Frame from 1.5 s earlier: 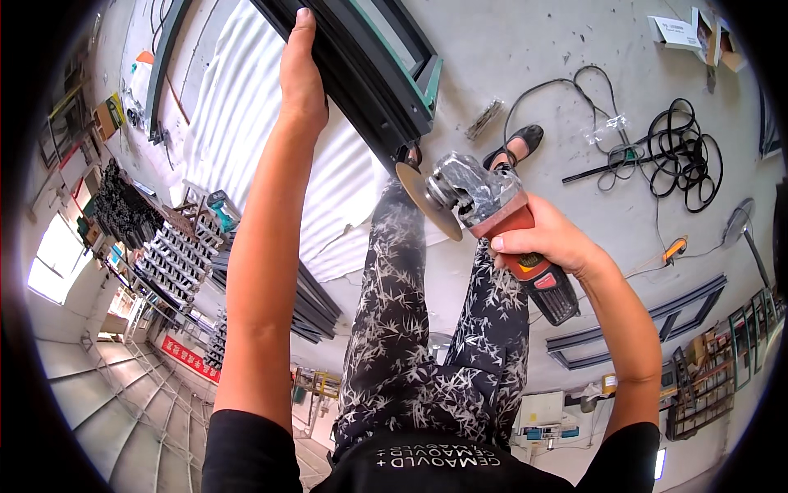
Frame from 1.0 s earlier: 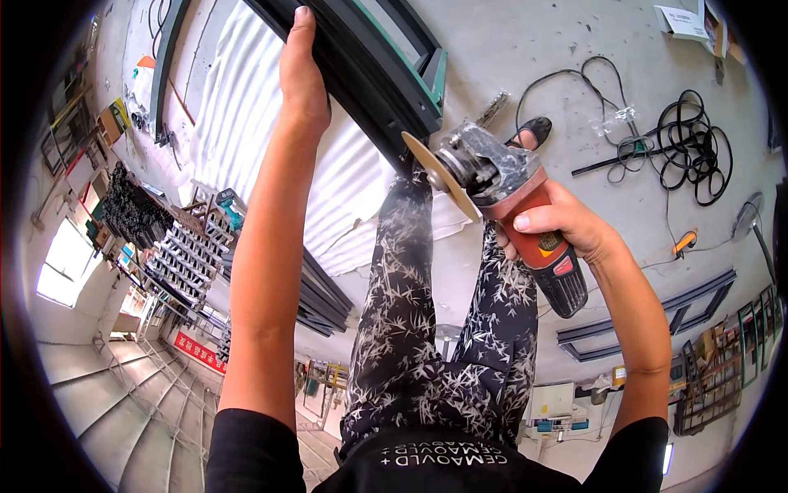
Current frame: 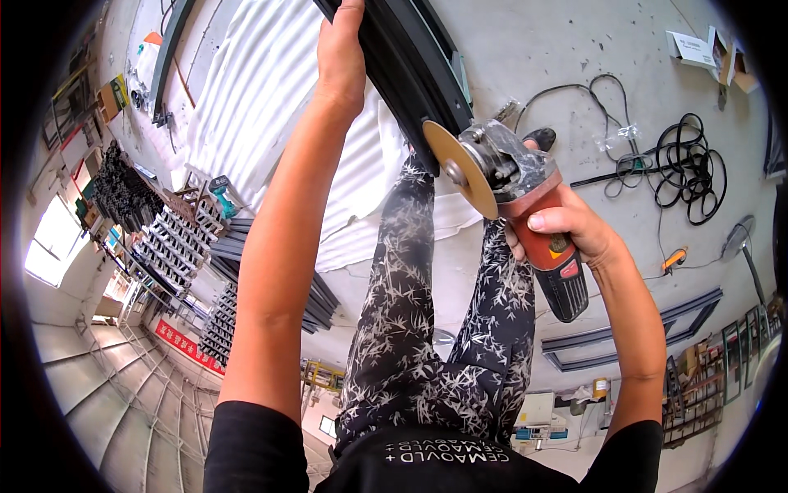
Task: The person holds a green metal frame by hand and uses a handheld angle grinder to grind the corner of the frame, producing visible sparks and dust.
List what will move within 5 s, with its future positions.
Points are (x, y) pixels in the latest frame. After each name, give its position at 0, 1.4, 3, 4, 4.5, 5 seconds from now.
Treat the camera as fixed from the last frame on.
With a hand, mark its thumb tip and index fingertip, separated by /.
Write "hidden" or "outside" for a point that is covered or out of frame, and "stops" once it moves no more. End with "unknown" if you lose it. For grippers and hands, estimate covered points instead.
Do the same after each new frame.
green and black metal window frame: (404, 68) (427, 36) outside outside outside outside
red angle grinder with yellow disc: (527, 203) (584, 241) (577, 257) (591, 270) (581, 273) (578, 271)
left hand: outside/(375, 1) (435, 140)/(439, 118) (465, 205)/(472, 192) (429, 181)/(441, 179) (446, 168)/(453, 161) (448, 167)/(451, 159)
right hand: (534, 219)/(508, 206) (598, 259)/(557, 227) (591, 274)/(561, 241) (599, 284)/(569, 255) (588, 289)/(558, 264) (585, 287)/(555, 262)

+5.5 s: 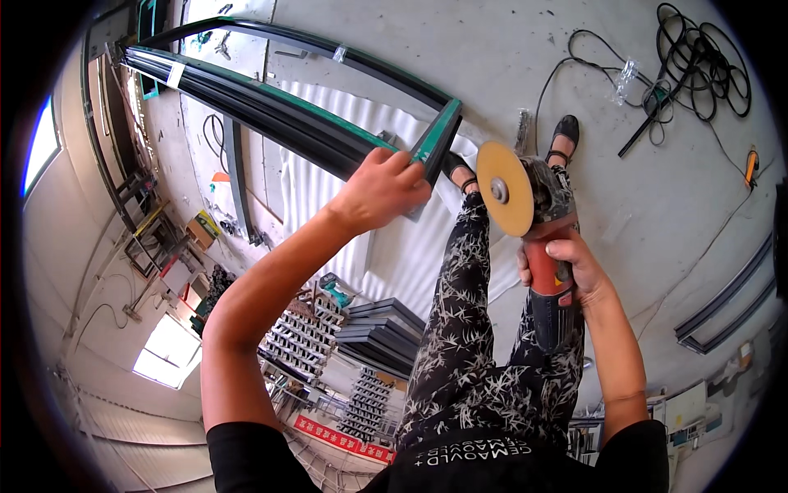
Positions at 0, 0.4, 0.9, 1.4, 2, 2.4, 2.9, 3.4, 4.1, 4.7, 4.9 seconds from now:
green and black metal window frame: (302, 117) (304, 122) (306, 119) (301, 121) (311, 132) stops
red angle grinder with yellow disc: (545, 238) (537, 237) (529, 251) (522, 253) (498, 241) (485, 247) stops
left hand: (407, 195)/(413, 188) (416, 191)/(418, 184) (408, 182)/(419, 174) (392, 166)/(396, 151) (394, 168)/(387, 150) (393, 175)/(387, 157) (395, 172)/(388, 154) stops
right hand: (551, 249)/(524, 239) (543, 251)/(515, 241) (536, 266)/(510, 256) (526, 264)/(511, 255) (492, 259)/(492, 238) (478, 266)/(483, 242) (478, 265)/(483, 243) (476, 264)/(481, 239) (479, 262)/(481, 237) (475, 263)/(475, 235) (473, 264)/(474, 237)

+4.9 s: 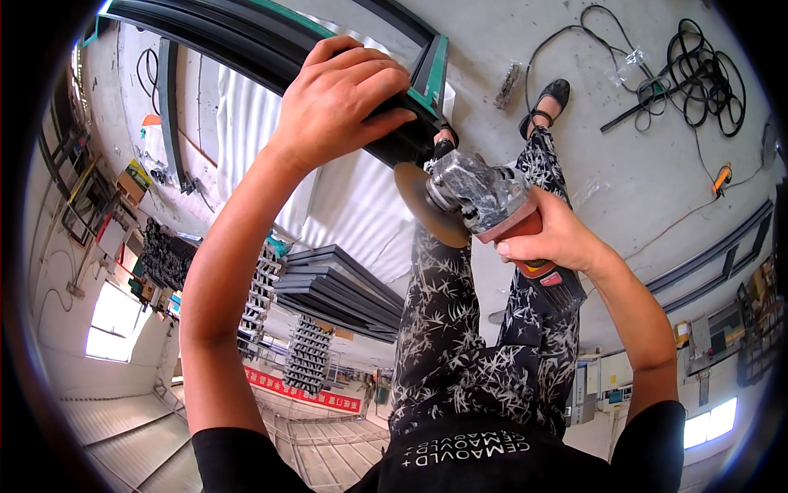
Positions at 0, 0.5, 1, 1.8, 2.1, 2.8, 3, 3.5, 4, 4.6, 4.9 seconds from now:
green and black metal window frame: (287, 42) (286, 34) (287, 31) (278, 26) (280, 27) (279, 30) (280, 32) (280, 35) (278, 36) (281, 30) (286, 26)
red angle grinder with yellow disc: (505, 223) (499, 223) (497, 221) (497, 221) (500, 220) (512, 228) (509, 220) (505, 216) (498, 219) (513, 237) (529, 247)
right hand: (502, 250)/(492, 211) (494, 253)/(485, 206) (490, 252)/(482, 206) (495, 253)/(483, 205) (497, 250)/(487, 203) (510, 258)/(499, 212) (508, 250)/(497, 204) (505, 246)/(494, 203) (496, 248)/(482, 213) (513, 269)/(497, 232) (528, 279)/(512, 238)

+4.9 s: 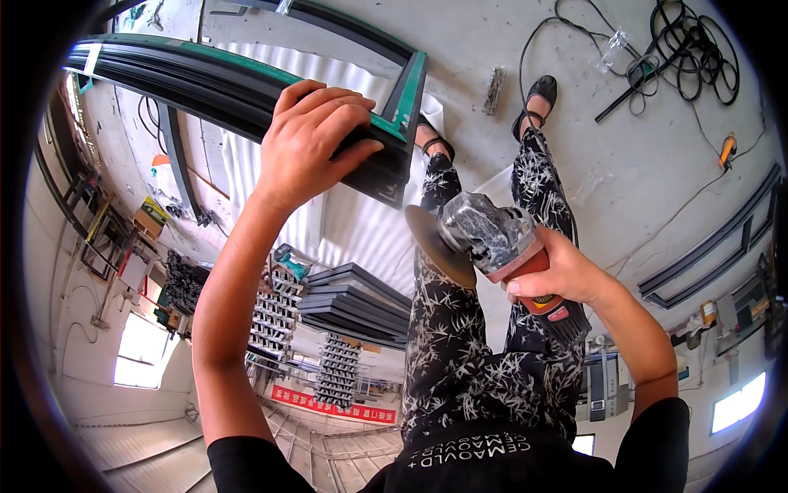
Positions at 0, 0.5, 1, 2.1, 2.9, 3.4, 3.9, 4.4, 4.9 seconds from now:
green and black metal window frame: (252, 86) (252, 91) (238, 82) (238, 83) (235, 87) (231, 96) (223, 106) (231, 96) (228, 91)
red angle grinder with yellow disc: (511, 259) (522, 240) (495, 216) (484, 199) (476, 198) (482, 211) (583, 184) (549, 155) (469, 38)
left hand: (372, 140)/(362, 120) (356, 147)/(346, 123) (350, 141)/(336, 114) (332, 125)/(322, 99) (331, 128)/(321, 103) (330, 134)/(318, 110) (336, 143)/(320, 117) (328, 130)/(314, 113) (412, 167)/(386, 117)
right hand: (510, 291)/(496, 251) (526, 256)/(507, 237) (494, 231)/(480, 228) (484, 214)/(480, 213) (475, 211)/(473, 209) (481, 229)/(479, 225) (633, 137)/(559, 186) (558, 156)/(531, 157) (459, 2)/(459, 22)

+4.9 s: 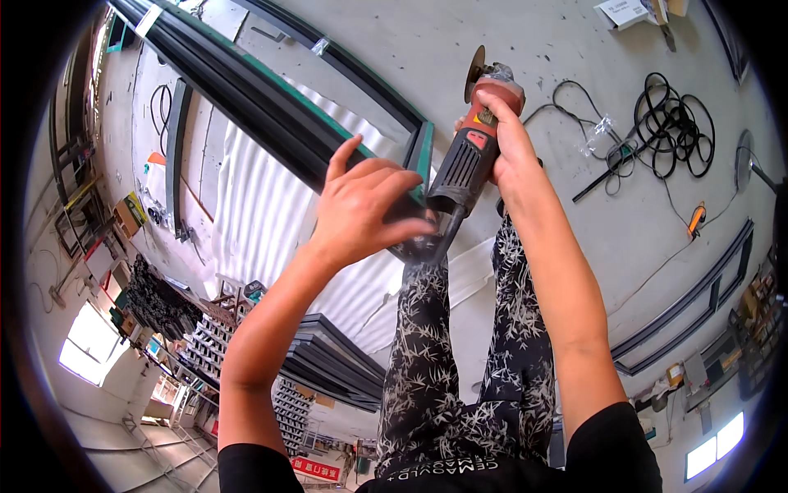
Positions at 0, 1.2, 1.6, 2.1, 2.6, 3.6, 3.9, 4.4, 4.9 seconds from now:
green and black metal window frame: (283, 117) (287, 91) (284, 88) (233, 131) (232, 131) (224, 127) (239, 135) (261, 204) (261, 168)
red angle grinder with yellow disc: (483, 123) (472, 99) (460, 97) (578, 176) (632, 163) (678, 89) (591, 51) (568, 27) (568, 34)
left hand: (427, 226)/(412, 180) (441, 223)/(413, 131) (427, 209)/(407, 130) (309, 194)/(248, 199) (290, 190)/(235, 205) (291, 244)/(252, 264) (279, 259)/(242, 284) (274, 267)/(239, 295) (290, 251)/(266, 274)
right hand: (483, 92)/(476, 108) (466, 84)/(449, 93) (427, 85)/(446, 89) (569, 188)/(554, 169) (620, 170)/(611, 163) (671, 108)/(674, 99) (603, 71)/(601, 57) (573, 40)/(570, 29) (637, 107)/(638, 100)

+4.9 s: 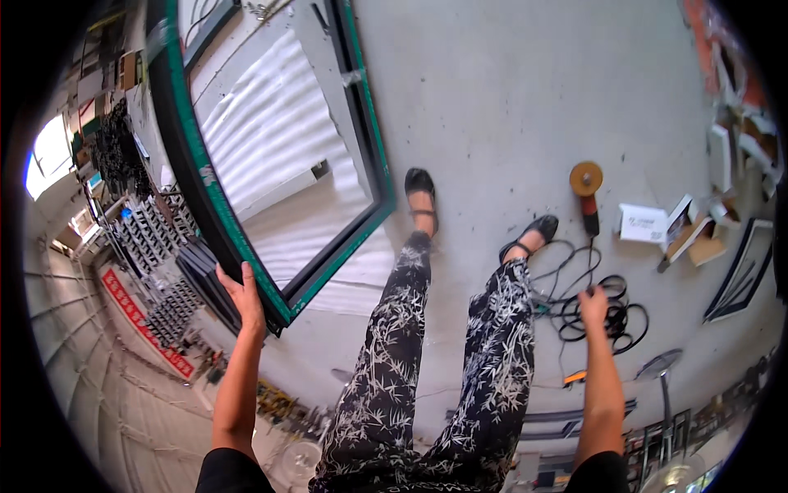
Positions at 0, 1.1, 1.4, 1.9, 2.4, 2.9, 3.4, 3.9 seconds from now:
green and black metal window frame: (252, 173) outside outside outside hidden hidden hidden hidden
left hand: (246, 264)/(222, 260) (249, 216)/(259, 205) (275, 192)/(290, 193) (288, 242)/(292, 227) (81, 226)/(120, 221) unknown
right hand: (582, 295)/(591, 289) (345, 235)/(367, 164) unknown

